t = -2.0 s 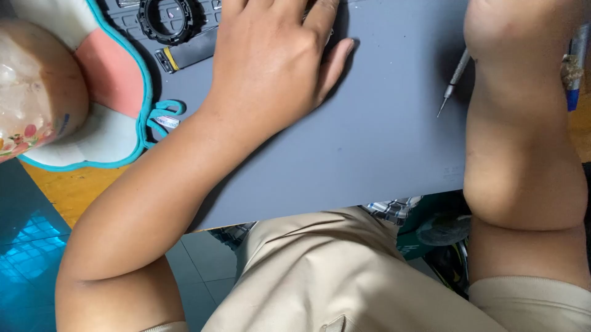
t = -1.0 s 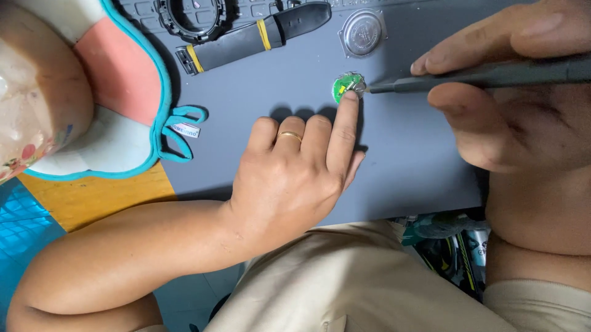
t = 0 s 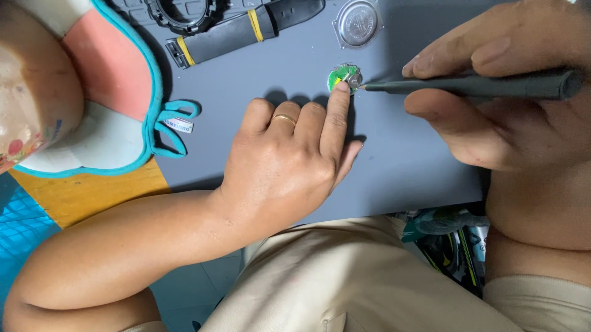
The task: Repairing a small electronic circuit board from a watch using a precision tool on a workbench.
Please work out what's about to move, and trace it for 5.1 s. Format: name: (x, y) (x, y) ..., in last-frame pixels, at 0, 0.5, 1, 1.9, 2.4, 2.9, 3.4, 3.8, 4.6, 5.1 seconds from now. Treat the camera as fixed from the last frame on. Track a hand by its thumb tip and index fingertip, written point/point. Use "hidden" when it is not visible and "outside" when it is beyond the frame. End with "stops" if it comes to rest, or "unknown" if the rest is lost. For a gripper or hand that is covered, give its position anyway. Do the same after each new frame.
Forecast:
black precision screwdriver: (471, 86) (468, 88) (462, 92) (445, 113) (449, 105) (442, 110) (446, 115) (451, 98) (458, 104) (453, 102)
left hand: (360, 139)/(342, 85) (361, 136)/(342, 85) (359, 138)/(342, 86) (359, 136)/(340, 85) (362, 137)/(341, 85) (355, 127)/(353, 76) (357, 130)/(353, 78) (348, 125)/(350, 78) stops
right hand: (410, 104)/(485, 57) (405, 104)/(484, 63) (405, 111)/(474, 65) (386, 138)/(448, 96) (391, 96)/(395, 77) (386, 110)/(396, 82) (394, 138)/(400, 94) (412, 106)/(395, 74) (392, 125)/(411, 79) (389, 112)/(415, 72)

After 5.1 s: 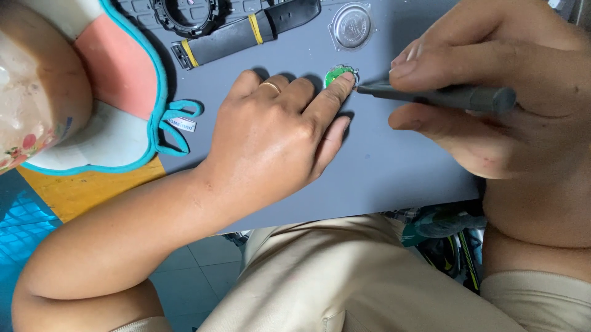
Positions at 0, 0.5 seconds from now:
black precision screwdriver: (438, 95) (452, 60)
right hand: (380, 106)/(403, 69) (417, 77)/(429, 33)

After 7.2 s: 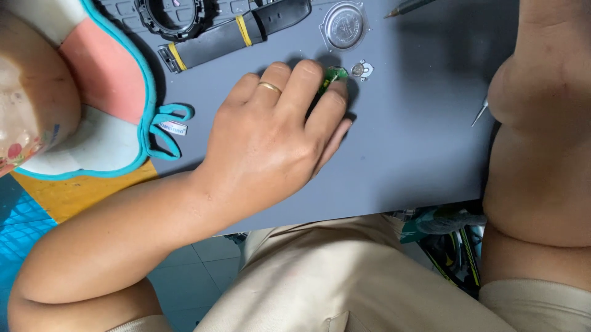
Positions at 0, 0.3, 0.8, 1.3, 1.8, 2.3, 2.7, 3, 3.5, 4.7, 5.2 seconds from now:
black precision screwdriver: hidden hidden (436, 44) (433, 50) (428, 61) (414, 78) (415, 55) (417, 71) (419, 66) (407, 36) (412, 33)
left hand: (349, 113)/(331, 94) (346, 147)/(310, 146) (340, 153)/(306, 133) (336, 140)/(304, 122) (328, 137)/(304, 124) (323, 136)/(334, 100) (325, 138)/(333, 100) (331, 138)/(334, 100) (338, 145)/(330, 96) stops

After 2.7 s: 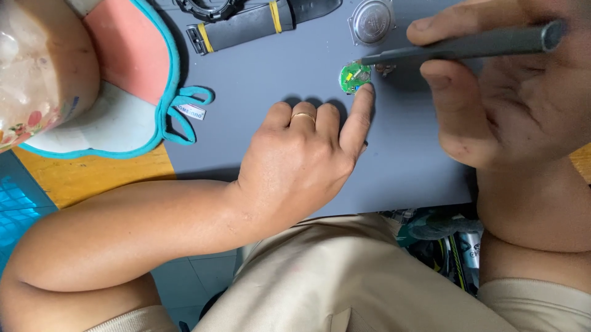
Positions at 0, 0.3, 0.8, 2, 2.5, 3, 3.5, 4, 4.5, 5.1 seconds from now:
black precision screwdriver: (460, 48) (462, 63) (466, 59) (464, 25) (467, 24) (471, 22) (484, 28) (478, 26) (466, 24) (463, 24)
left hand: (354, 129)/(366, 91) (359, 130)/(367, 91) (365, 138)/(365, 87) (370, 136)/(369, 86) (369, 136)/(371, 86) (371, 136)/(371, 86) (369, 134)/(371, 86) (379, 139)/(374, 93) stops
right hand: (434, 62)/(435, 27) (419, 82)/(430, 27) (426, 76)/(438, 26) (449, 38)/(464, 4) (457, 35)/(476, 2) (439, 44)/outside (441, 49)/(453, 8) (449, 29)/(440, 27) (449, 23)/(452, 22) (450, 23)/(462, 12)

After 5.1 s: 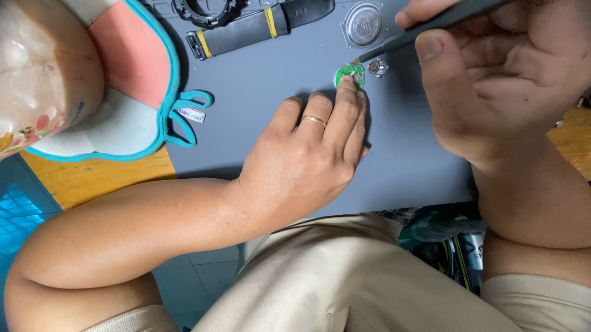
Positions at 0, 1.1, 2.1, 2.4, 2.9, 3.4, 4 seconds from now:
black precision screwdriver: (441, 22) (451, 38) (448, 23) (450, 22) (472, 7) (459, 17) (425, 38)
left hand: (369, 133)/(358, 91) (367, 132)/(356, 89) (372, 136)/(358, 91) (370, 136)/(359, 89) (341, 62)/(338, 48) (342, 59)/(328, 54) (335, 64)/(330, 49)
right hand: (428, 21)/(440, 11) (405, 55)/(423, 26) (411, 64)/(429, 12) (412, 33)/(421, 17) (473, 11)/outside (459, 18)/(456, 6) (413, 42)/(413, 26)

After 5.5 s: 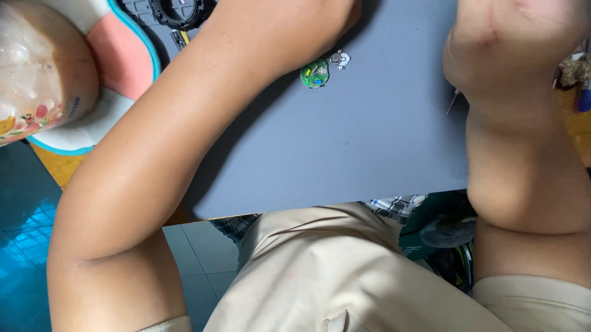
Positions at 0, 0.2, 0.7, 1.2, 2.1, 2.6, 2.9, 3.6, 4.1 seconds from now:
black precision screwdriver: hidden hidden hidden (397, 11) (385, 54) (366, 95) (370, 78) (370, 29) (367, 48)

